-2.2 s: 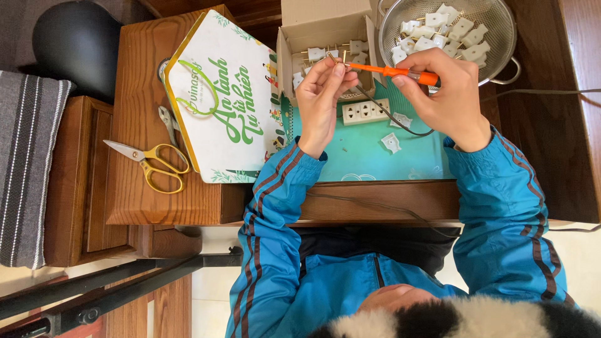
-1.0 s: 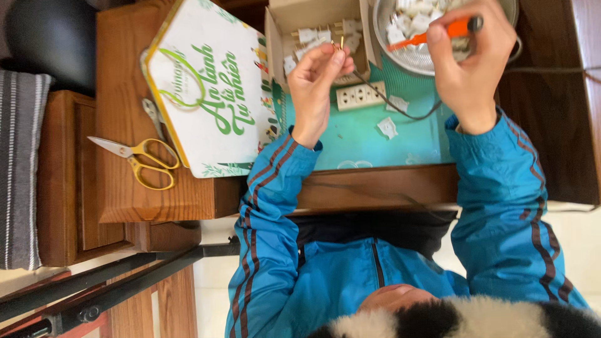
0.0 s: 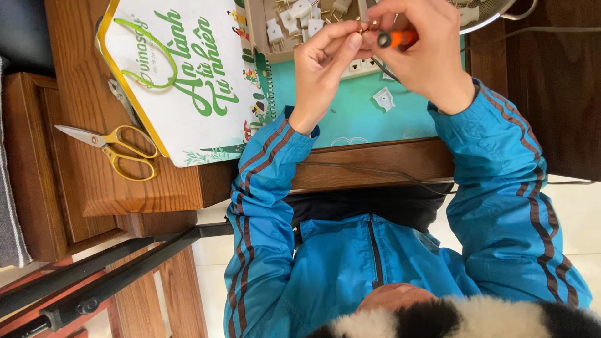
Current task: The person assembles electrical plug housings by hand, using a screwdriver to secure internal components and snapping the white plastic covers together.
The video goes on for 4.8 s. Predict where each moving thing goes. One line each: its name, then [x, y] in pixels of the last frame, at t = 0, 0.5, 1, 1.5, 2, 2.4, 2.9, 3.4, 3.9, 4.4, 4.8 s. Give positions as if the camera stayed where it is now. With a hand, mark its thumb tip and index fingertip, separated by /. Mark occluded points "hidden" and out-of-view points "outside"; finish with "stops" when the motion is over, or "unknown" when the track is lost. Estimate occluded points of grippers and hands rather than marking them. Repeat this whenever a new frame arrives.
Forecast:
orange screwdriver: [398, 38] [439, 11] outside outside [435, 10] [403, 32] [399, 33] [392, 40] [398, 22] [395, 22] [393, 26]
white plug housing half: [384, 99] [384, 99] [384, 99] [388, 96] [357, 21] [357, 23] [359, 31] [352, 35] [359, 34] [360, 36] [355, 36]
brass plug pin: [374, 24] outside outside outside outside [364, 20] [360, 19] [345, 22] [355, 27] [356, 27] [350, 25]
brass plug pin: [359, 26] [335, 57] [316, 81] [300, 102] stops
left hand: [358, 42]/[364, 26] [307, 89]/[311, 81] [334, 102]/[329, 93] [399, 108]/[387, 85] [360, 28]/[360, 5] [361, 37]/[361, 9] [356, 35]/[359, 13] [345, 30]/[352, 15] [355, 35]/[362, 15] [359, 40]/[354, 8] [353, 37]/[352, 6]
right hand: [364, 29]/[371, 19] outside outside outside outside [365, 17]/[371, 15] [360, 19]/[369, 19] [357, 22]/[359, 21] [360, 26]/[370, 19] [362, 30]/[364, 24] [362, 28]/[356, 19]

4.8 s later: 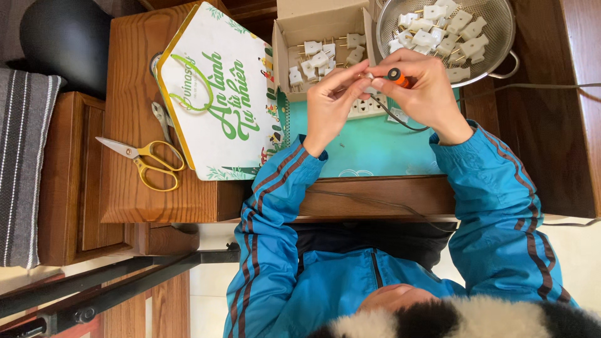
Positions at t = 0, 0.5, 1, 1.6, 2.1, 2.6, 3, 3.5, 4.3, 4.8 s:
orange screwdriver: [399, 79] [401, 79] [404, 77] [334, 148] [338, 141] [345, 131] [354, 97] [358, 132] [345, 132] [346, 125]
white plug housing half: [369, 83] [366, 83] [338, 61] [318, 55] [297, 47] [300, 43] [299, 44] [319, 46] stops
brass plug pin: [363, 76] [359, 75] [316, 58] [296, 54] [274, 51] [276, 50] [278, 51] [297, 54] stops
brass plug pin: [316, 136] [316, 136] [316, 136] [316, 136] [316, 136] [316, 136] [316, 136] [316, 136] [319, 132] [330, 116]
left hand: [366, 85]/[366, 62] [364, 83]/[370, 73] [325, 61]/[330, 50] [304, 57]/[312, 47] [281, 52]/[287, 39] [283, 51]/[287, 36] [284, 52]/[285, 36] [306, 53]/[308, 40] stops
right hand: [374, 79]/[369, 72] [370, 80]/[375, 79] [376, 72]/[375, 73] [323, 159]/[319, 158] [330, 147]/[311, 141] [327, 136]/[320, 128] [354, 99]/[340, 93] [344, 143]/[344, 142] [330, 139]/[328, 139] [341, 124]/[329, 128]

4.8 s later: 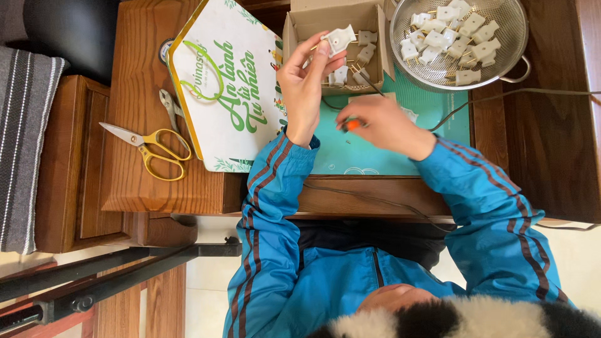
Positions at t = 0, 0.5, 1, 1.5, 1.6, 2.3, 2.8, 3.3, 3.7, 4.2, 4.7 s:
orange screwdriver: [356, 123] [408, 88] [398, 96] [409, 90] [409, 90] [401, 94] [413, 90] [404, 89] stops
white plug housing half: [339, 39] [378, 62] [378, 60] [378, 60] [379, 58] [379, 59] [381, 60] [388, 70] stops
brass plug pin: [315, 47] [355, 64] [358, 65] [356, 65] [357, 65] hidden hidden [368, 69] stops
brass plug pin: [344, 111] [370, 82] [369, 77] [369, 74] [370, 74] hidden hidden hidden hidden hidden hidden
left hand: [325, 47]/[327, 34] [365, 69]/[367, 54] [368, 69]/[369, 56] [367, 68]/[367, 54] [366, 69]/[367, 55] [369, 70]/[371, 58] [368, 70]/[369, 57] [375, 75]/[380, 62] stops
right hand: [350, 122]/[339, 126] [375, 72]/[383, 77] [376, 75]/[375, 72] [390, 70]/[380, 71] [390, 68]/[380, 71] [387, 68]/[377, 73] [386, 69]/[373, 71] [378, 75]/[387, 59] [377, 79]/[375, 60] [377, 78]/[385, 69] [376, 79]/[382, 67]

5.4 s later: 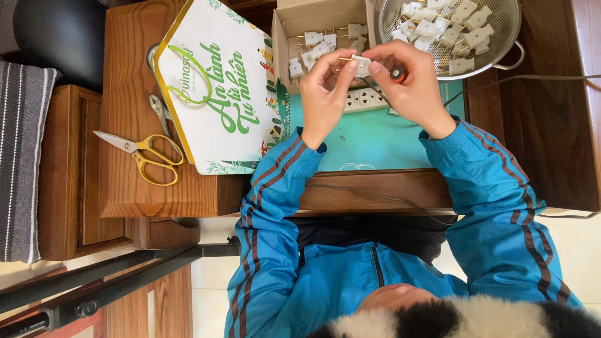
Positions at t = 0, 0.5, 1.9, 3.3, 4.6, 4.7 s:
brass plug pin: [346, 59] [356, 63] [357, 59] [359, 60] hidden hidden
left hand: [355, 65]/[355, 52] [362, 68]/[363, 57] [358, 66]/[360, 55] [361, 68]/[362, 56] [353, 63]/[363, 76] [353, 63]/[363, 72]
right hand: [369, 63]/[364, 58] [369, 64]/[371, 60] [364, 64]/[370, 62] [367, 63]/[370, 58] [365, 69]/[362, 70] [370, 73]/[363, 72]

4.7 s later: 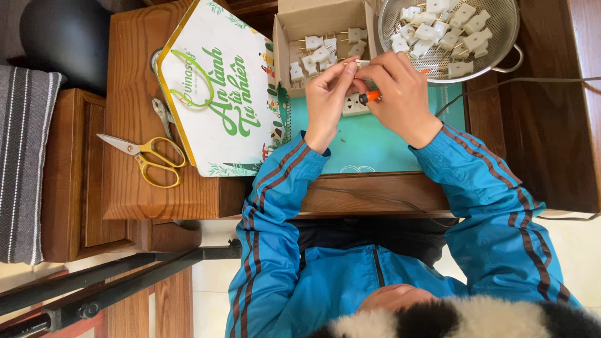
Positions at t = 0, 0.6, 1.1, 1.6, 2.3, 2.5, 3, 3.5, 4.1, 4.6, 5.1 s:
orange screwdriver: [391, 86] [385, 93] [385, 91] [383, 90] [394, 91] [380, 96] [385, 90] [392, 89] [393, 91] [393, 94] [393, 86]
left hand: [353, 67]/[363, 75] [351, 65]/[354, 55] [353, 66]/[356, 55] [357, 68]/[357, 56] [353, 68]/[355, 57] [355, 70]/[356, 58] [358, 70]/[358, 59] [355, 69]/[356, 58] [350, 66]/[352, 56] [345, 64]/[349, 56] [358, 71]/[362, 61]
right hand: [370, 76]/[363, 75] [364, 69]/[363, 70] [359, 71]/[360, 68] [363, 73]/[362, 72] [370, 72]/[360, 73] [363, 72]/[362, 72] [363, 72]/[364, 73] [363, 70]/[363, 71] [361, 78]/[354, 73] [356, 83]/[355, 76] [368, 66]/[368, 64]

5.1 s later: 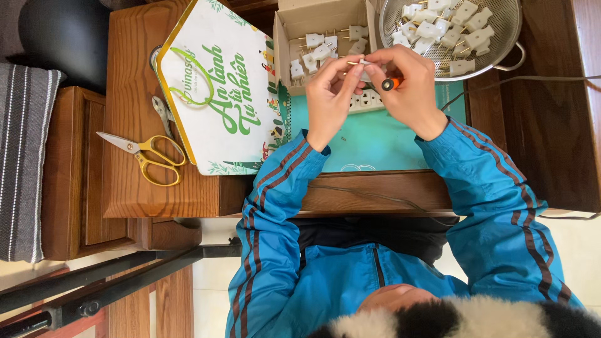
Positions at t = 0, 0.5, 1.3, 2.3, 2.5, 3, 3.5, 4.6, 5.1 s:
orange screwdriver: [393, 84] [395, 80] [429, 50] [421, 95] [428, 90] [417, 56] [379, 96] stops
white plug housing half: hidden hidden [401, 108] hidden hidden [394, 46] [370, 61] [362, 67] [361, 67]
brass plug pin: [354, 64] [354, 64] [335, 54] [336, 55] [335, 55] [338, 57] [342, 58] hidden hidden
left hand: [359, 69]/[363, 59] [359, 69]/[363, 58] [342, 60]/[347, 55] [343, 59]/[349, 56] [343, 59]/[348, 54] [346, 61]/[351, 56] [351, 65]/[354, 57] [346, 63]/[357, 59] [347, 63]/[356, 56]
right hand: [369, 64]/[369, 62] [367, 66]/[370, 66] [411, 42]/[410, 47] [409, 96]/[404, 106] [410, 88]/[408, 85] [390, 49]/[392, 40] [367, 72]/[359, 47] [374, 74]/[359, 60] [365, 71]/[357, 59]

